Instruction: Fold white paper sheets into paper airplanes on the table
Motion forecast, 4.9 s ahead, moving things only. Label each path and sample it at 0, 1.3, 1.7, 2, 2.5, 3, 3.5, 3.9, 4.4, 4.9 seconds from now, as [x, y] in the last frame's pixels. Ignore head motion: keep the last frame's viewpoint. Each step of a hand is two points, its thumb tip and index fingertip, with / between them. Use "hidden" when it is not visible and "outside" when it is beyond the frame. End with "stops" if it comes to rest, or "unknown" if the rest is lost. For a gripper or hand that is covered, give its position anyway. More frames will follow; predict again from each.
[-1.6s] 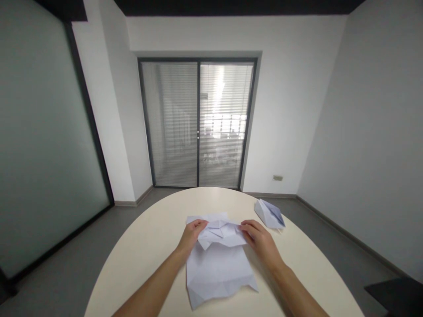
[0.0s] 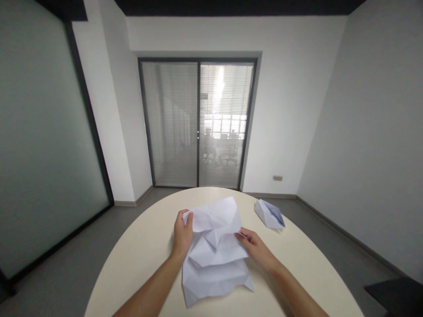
white paper airplane sheet: [215, 232] [218, 228] [219, 236] [221, 245] [212, 256] [211, 258] [211, 258] hidden hidden hidden
white paper airplane sheet: [266, 215] [266, 215] [266, 215] [266, 215] [266, 215] [262, 215] [242, 207] [212, 229] [212, 227] [211, 224]
right hand: [235, 236]/[229, 238] [236, 234]/[233, 237] [237, 240]/[230, 240] [238, 239]/[231, 235] [231, 260]/[226, 250] [271, 228]/[271, 216] [252, 226]/[247, 224] [230, 242]/[225, 241] [229, 237]/[225, 231] [229, 235]/[226, 232]

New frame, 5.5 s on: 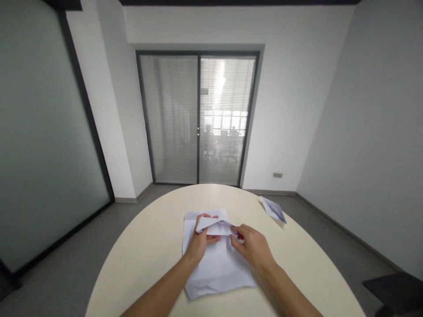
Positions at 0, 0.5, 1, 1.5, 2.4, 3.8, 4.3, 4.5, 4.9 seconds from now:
white paper airplane sheet: [216, 226] [217, 228] [217, 227] [214, 223] [226, 228] [218, 222] [212, 219] [212, 223] [211, 231]
left hand: [212, 220]/[212, 217] [211, 221]/[216, 218] [214, 223]/[218, 219] [202, 217]/[204, 219] [210, 223]/[208, 221] [197, 218]/[198, 218] [189, 214]/[189, 213] [187, 214]/[188, 213] unknown
right hand: [233, 236]/[230, 231] [230, 235]/[227, 232] [232, 234]/[229, 233] [236, 234]/[232, 235] [252, 221]/[249, 219] [242, 227]/[240, 230] [243, 234]/[240, 238] [244, 233]/[242, 237] [248, 230]/[247, 233]

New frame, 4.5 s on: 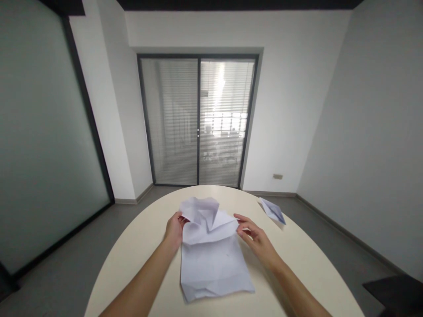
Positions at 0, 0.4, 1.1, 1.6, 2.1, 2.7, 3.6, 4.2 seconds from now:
white paper airplane sheet: [208, 221] [207, 229] [211, 236] [213, 239] [215, 245] [213, 252] [213, 254] hidden
white paper airplane sheet: [272, 210] [272, 210] [272, 210] [272, 210] [272, 210] [272, 210] [269, 212] [214, 224]
right hand: [239, 231]/[238, 235] [243, 227]/[242, 231] [232, 245]/[230, 224] [236, 233]/[230, 228] [234, 239]/[231, 246] [231, 255]/[226, 243] [275, 232]/[269, 223] [240, 234]/[232, 232]

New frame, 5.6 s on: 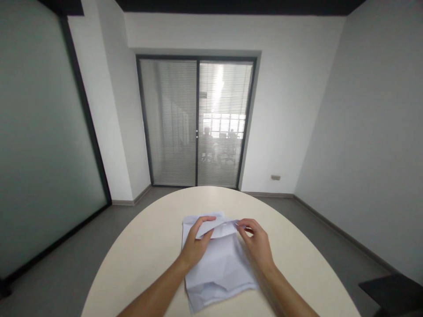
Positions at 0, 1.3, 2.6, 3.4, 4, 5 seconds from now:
white paper airplane sheet: [217, 229] [223, 232] [218, 229] [220, 234] [217, 235] [214, 246]
left hand: [212, 227]/[213, 221] [206, 223]/[206, 225] [202, 221]/[201, 224] [202, 219]/[202, 220] [196, 213]/[195, 212] unknown
right hand: [238, 225]/[237, 226] [246, 221]/[247, 221] [247, 220]/[246, 224] [247, 221]/[244, 225] [239, 226]/[233, 229] [240, 252]/[236, 230]

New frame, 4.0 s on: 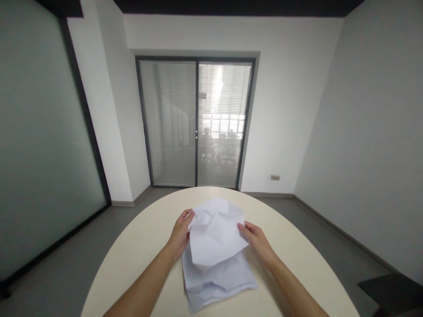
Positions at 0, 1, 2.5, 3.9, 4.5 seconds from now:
stack of creased white paper sheets: [217, 282] [217, 282] [217, 282] [210, 259] [212, 260]
white paper airplane sheet: [216, 233] [213, 245] [216, 240] hidden hidden
right hand: [238, 225]/[233, 228] [239, 251]/[235, 229] [215, 274]/[202, 269] [204, 232]/[206, 224] [222, 244]/[217, 228]

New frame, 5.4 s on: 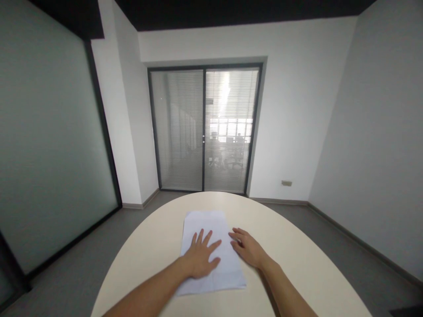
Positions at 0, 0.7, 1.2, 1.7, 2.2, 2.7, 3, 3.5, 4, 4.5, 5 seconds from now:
stack of creased white paper sheets: [211, 251] [161, 224] [156, 223] [156, 223] [156, 223] [156, 223] [156, 223] [156, 223] [156, 223] [156, 223] [161, 222]
left hand: [219, 261]/[220, 241] [188, 228]/[181, 217] [202, 229]/[199, 218] unknown
right hand: [233, 242]/[229, 234] [237, 234]/[235, 229] [228, 233]/[227, 228] [224, 235]/[226, 226] [224, 235]/[227, 226] [224, 235]/[226, 226] [224, 235]/[226, 226] [224, 236]/[226, 226] [224, 236]/[227, 226] [229, 236]/[231, 227] [229, 237]/[232, 227]

